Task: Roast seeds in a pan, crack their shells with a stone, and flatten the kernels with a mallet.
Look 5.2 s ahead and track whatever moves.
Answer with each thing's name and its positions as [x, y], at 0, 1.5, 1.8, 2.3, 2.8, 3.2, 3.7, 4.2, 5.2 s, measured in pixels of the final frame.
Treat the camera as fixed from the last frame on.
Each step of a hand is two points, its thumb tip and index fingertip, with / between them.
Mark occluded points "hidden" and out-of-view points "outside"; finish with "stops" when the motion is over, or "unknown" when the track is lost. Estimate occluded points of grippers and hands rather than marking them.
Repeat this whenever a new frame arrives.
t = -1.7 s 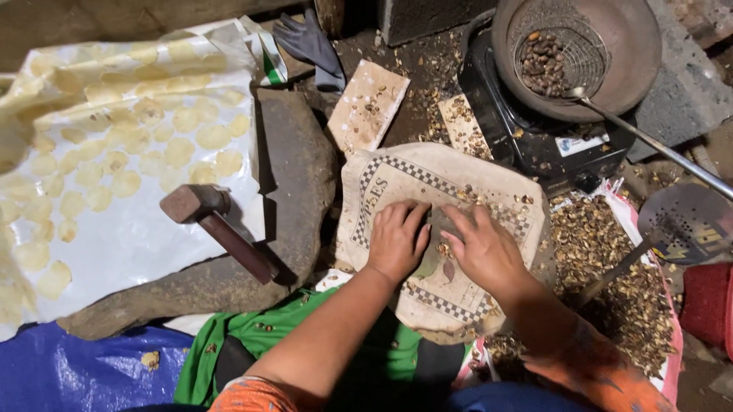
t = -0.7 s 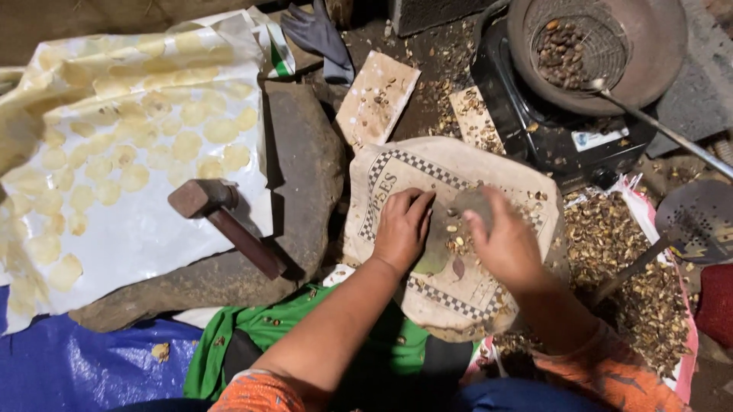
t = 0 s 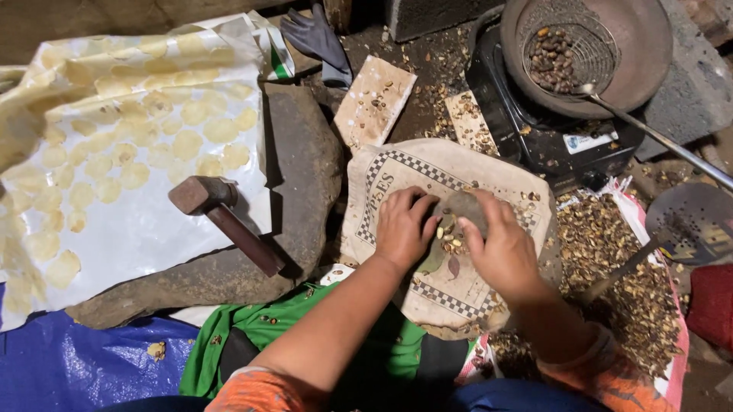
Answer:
round grey stone: [463, 212] [441, 218] [452, 200] [454, 204] [447, 215] [444, 208] [450, 213] [441, 211] [442, 202]
left hand: [436, 217]/[435, 204] [421, 208]/[420, 201] [426, 215]/[422, 201] [419, 212]/[421, 201] [422, 211]/[421, 205] [424, 219]/[425, 200] [420, 215]/[419, 205] [413, 212]/[415, 200] [423, 229]/[416, 194]
right hand: [459, 225]/[469, 199] [436, 222]/[450, 195] [450, 214]/[454, 189] [451, 212]/[458, 191] [434, 225]/[449, 198] [446, 221]/[451, 190] [441, 220]/[449, 194] [441, 221]/[443, 192] [440, 211]/[447, 183]

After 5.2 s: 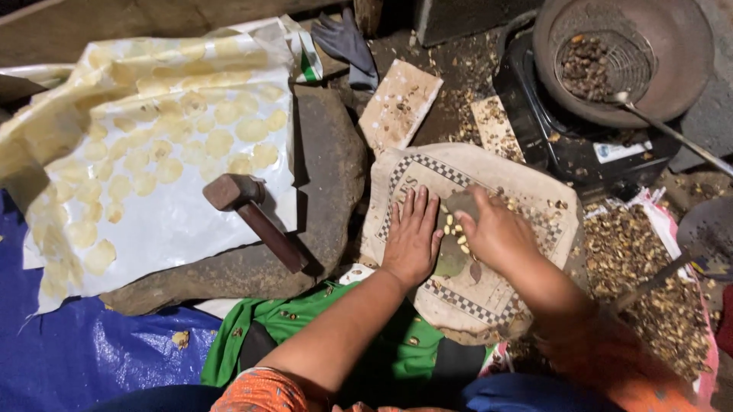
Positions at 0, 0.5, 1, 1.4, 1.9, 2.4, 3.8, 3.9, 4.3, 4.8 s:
round grey stone: [462, 208] [519, 204] [502, 203] [491, 208] [558, 224] stops
handful of pale kernels: [456, 232] [456, 232] [456, 232] [456, 232] [456, 232] [456, 232] [456, 232] [474, 224] [475, 227] [476, 232]
left hand: [442, 234]/[435, 200] [457, 238]/[457, 219] [461, 210]/[451, 202] [456, 218]/[455, 202] [473, 241]/[474, 237] [463, 245]/[466, 236] [429, 249]/[436, 222] [426, 222]/[429, 205] [432, 212]/[437, 203] [427, 203]/[449, 209]
right hand: [460, 217]/[467, 189] [507, 215]/[520, 187] [493, 213]/[504, 184] [487, 222]/[490, 192] [485, 250]/[484, 248] [502, 241]/[499, 229] [461, 219]/[459, 213] [458, 228]/[457, 220] [444, 237]/[437, 224] [472, 234]/[454, 216]

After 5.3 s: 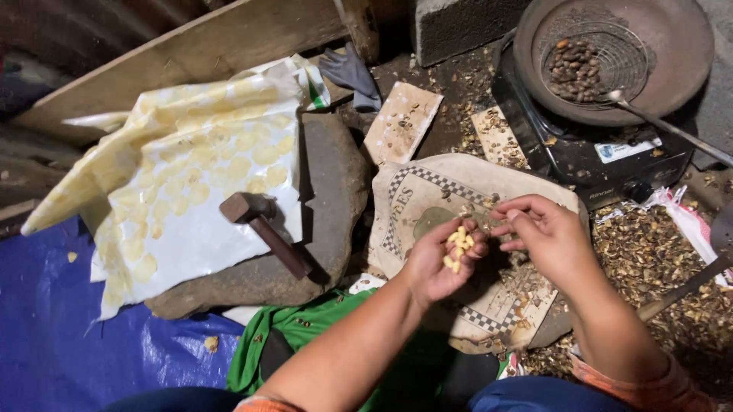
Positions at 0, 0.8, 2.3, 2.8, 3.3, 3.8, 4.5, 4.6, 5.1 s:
square-headed mallet: [261, 228] [274, 209] [189, 192] [237, 204] [223, 205] [224, 202] [226, 198] [213, 192] [175, 192]
left hand: [455, 218]/[471, 221] [236, 208]/[237, 202] [264, 203]/[257, 194] [237, 215]/[234, 209] [240, 202]/[240, 200] [233, 218]/[232, 207] [235, 222]/[222, 209] [243, 225]/[230, 214] [228, 217]/[229, 214]
right hand: [514, 212]/[503, 206] [299, 220]/[321, 206] [250, 197]/[264, 211] [275, 202]/[297, 184] [262, 209]/[289, 194] [261, 202]/[281, 179] [263, 203]/[281, 179] [251, 198]/[273, 176] [221, 194]/[248, 175]

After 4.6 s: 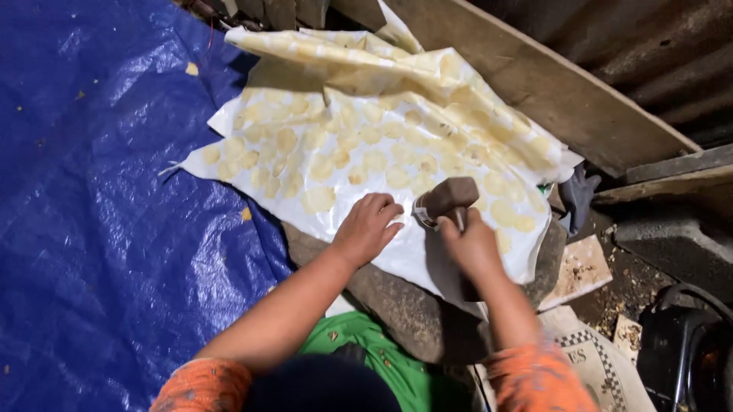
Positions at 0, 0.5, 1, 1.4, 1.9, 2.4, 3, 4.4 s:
square-headed mallet: [452, 212] [463, 201] [428, 209] [429, 214] [450, 206] [423, 206] [438, 183] [412, 166]
left hand: [397, 228]/[399, 210] [390, 207]/[390, 204] [380, 203]/[377, 201] [376, 205]/[374, 201] [381, 203]/[385, 195] [372, 208]/[368, 198] [370, 199]/[368, 194] [339, 212]/[340, 206]
right hand: [438, 224]/[461, 222] [449, 216]/[470, 217] [417, 220]/[438, 220] [417, 226]/[440, 226] [435, 224]/[450, 211] [416, 218]/[439, 216] [418, 196]/[437, 205] [388, 191]/[413, 192]

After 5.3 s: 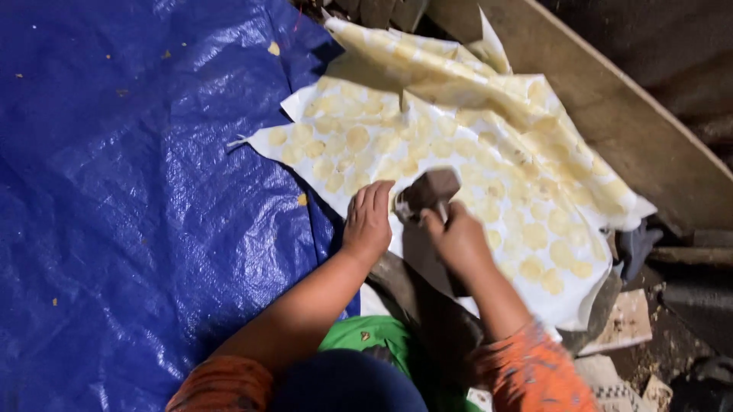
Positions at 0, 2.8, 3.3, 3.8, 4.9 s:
square-headed mallet: [433, 203] [639, 347] stops
right hand: [421, 217]/[443, 218] outside outside outside outside

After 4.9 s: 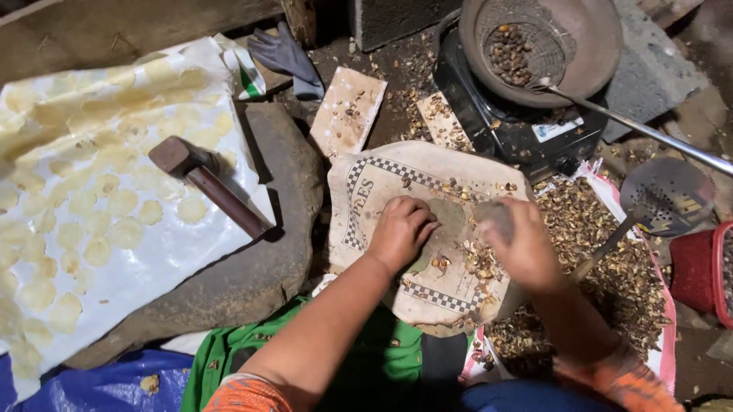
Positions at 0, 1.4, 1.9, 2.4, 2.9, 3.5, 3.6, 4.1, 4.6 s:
round grey stone: [494, 221] [452, 203] [434, 214] [439, 217] [439, 213] [439, 216] [433, 204] [430, 210] [420, 204]
left hand: [437, 225]/[432, 218] [420, 218]/[421, 210] [419, 222]/[417, 202] [411, 219]/[414, 210] [411, 222]/[412, 204] [416, 219]/[411, 209] [409, 217]/[408, 200] [407, 212]/[406, 204] [399, 218]/[397, 206]
right hand: [480, 230]/[490, 204] [447, 218]/[452, 192] [433, 226]/[435, 197] [436, 230]/[439, 204] [430, 227]/[435, 199] [437, 226]/[444, 201] [429, 220]/[437, 191] [430, 227]/[435, 201] [421, 213]/[420, 185]

